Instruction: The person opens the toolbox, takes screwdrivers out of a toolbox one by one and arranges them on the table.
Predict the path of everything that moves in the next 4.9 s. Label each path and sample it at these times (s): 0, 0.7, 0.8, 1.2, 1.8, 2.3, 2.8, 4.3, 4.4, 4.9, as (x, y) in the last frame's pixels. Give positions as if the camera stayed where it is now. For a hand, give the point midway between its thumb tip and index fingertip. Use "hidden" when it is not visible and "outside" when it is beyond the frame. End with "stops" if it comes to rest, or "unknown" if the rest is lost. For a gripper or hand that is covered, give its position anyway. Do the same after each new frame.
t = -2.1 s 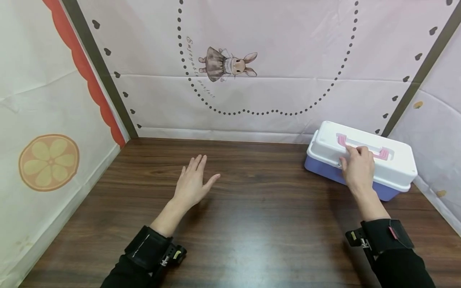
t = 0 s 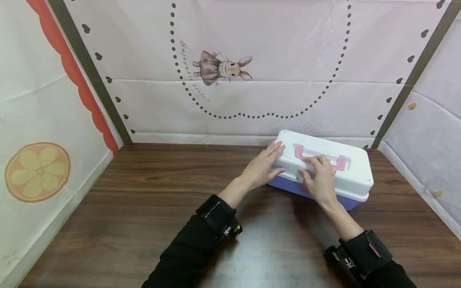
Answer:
blue toolbox with white lid and pink handle: (321, 170) (299, 167) (296, 166) (285, 166) (278, 167) (278, 167) (279, 167) (259, 186) stops
left hand: (274, 158) (256, 164) (254, 165) (248, 171) (246, 176) (241, 145) (237, 142) (234, 193) (235, 193) (268, 197)
right hand: (291, 165) (273, 168) (271, 168) (265, 170) (263, 172) (289, 162) (295, 169) (272, 155) (272, 155) (274, 159)

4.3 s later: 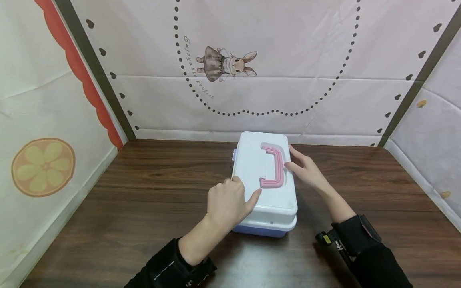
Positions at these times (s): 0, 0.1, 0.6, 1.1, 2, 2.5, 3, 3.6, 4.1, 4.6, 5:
blue toolbox with white lid and pink handle: (263, 184) (263, 184) (262, 184) (261, 184) (262, 184) (262, 185) (262, 184) (259, 182) (256, 180) stops
left hand: (238, 191) (238, 191) (272, 195) (275, 206) (276, 205) unknown
right hand: (276, 153) (276, 153) (278, 157) (280, 169) (284, 172) (286, 175) (290, 172) (280, 174) (272, 167) (262, 157) (279, 168)

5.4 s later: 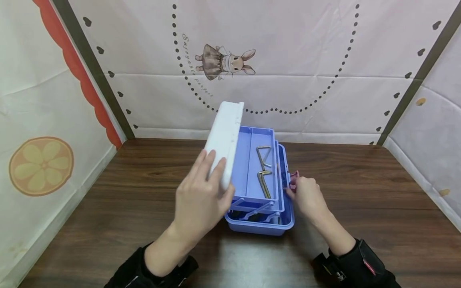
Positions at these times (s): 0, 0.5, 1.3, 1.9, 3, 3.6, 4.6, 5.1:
blue toolbox with white lid and pink handle: (252, 177) (234, 177) (228, 180) stops
yellow-handled screwdriver: hidden (243, 163) (243, 163) (243, 163) (243, 163) (243, 163) (238, 165) (237, 146)
left hand: (218, 171) (157, 181) (147, 203) (151, 203) (164, 162) stops
right hand: (277, 185) (277, 189) (275, 191) (276, 191) (273, 183) (236, 160) (228, 151) (229, 140)

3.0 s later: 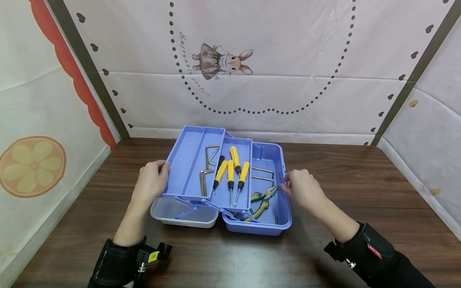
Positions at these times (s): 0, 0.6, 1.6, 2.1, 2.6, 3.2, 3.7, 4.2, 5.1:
yellow-handled screwdriver: (237, 165) (237, 165) (237, 167) (236, 147) (271, 137) (325, 158) (346, 178) (356, 188) (362, 192)
right hand: (271, 183) (233, 160) (225, 151) (226, 140) (258, 128) (308, 148) (332, 166) (344, 176) (348, 179)

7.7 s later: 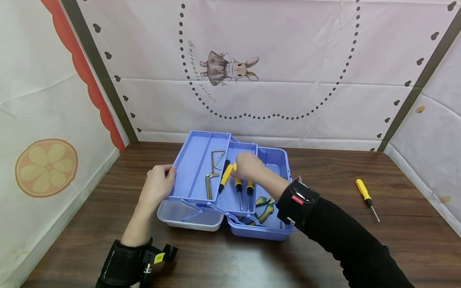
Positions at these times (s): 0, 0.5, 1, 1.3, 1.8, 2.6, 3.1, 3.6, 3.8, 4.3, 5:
yellow-handled screwdriver: (238, 183) (240, 170) (250, 149) (275, 145) (325, 158) (354, 186) (356, 193) (357, 195) (349, 193) stops
right hand: (226, 173) (229, 166) (240, 142) (265, 138) (311, 151) (340, 179) (344, 187) (344, 187) (344, 183) (328, 156) (253, 153)

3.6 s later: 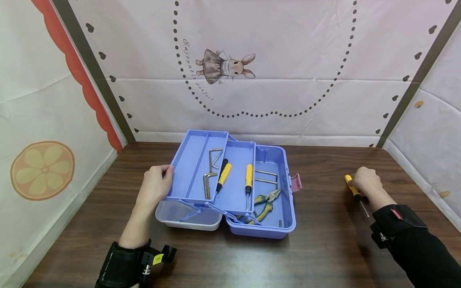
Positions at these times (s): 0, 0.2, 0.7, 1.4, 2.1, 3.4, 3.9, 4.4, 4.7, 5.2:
yellow-handled screwdriver: (249, 184) (249, 184) (249, 184) (249, 184) (249, 183) (247, 165) (263, 141) (308, 143) (323, 158) (331, 178)
right hand: (343, 184) (342, 180) (326, 154) (251, 152) (234, 163) (236, 155) (252, 130) (294, 132) (310, 147) (319, 167)

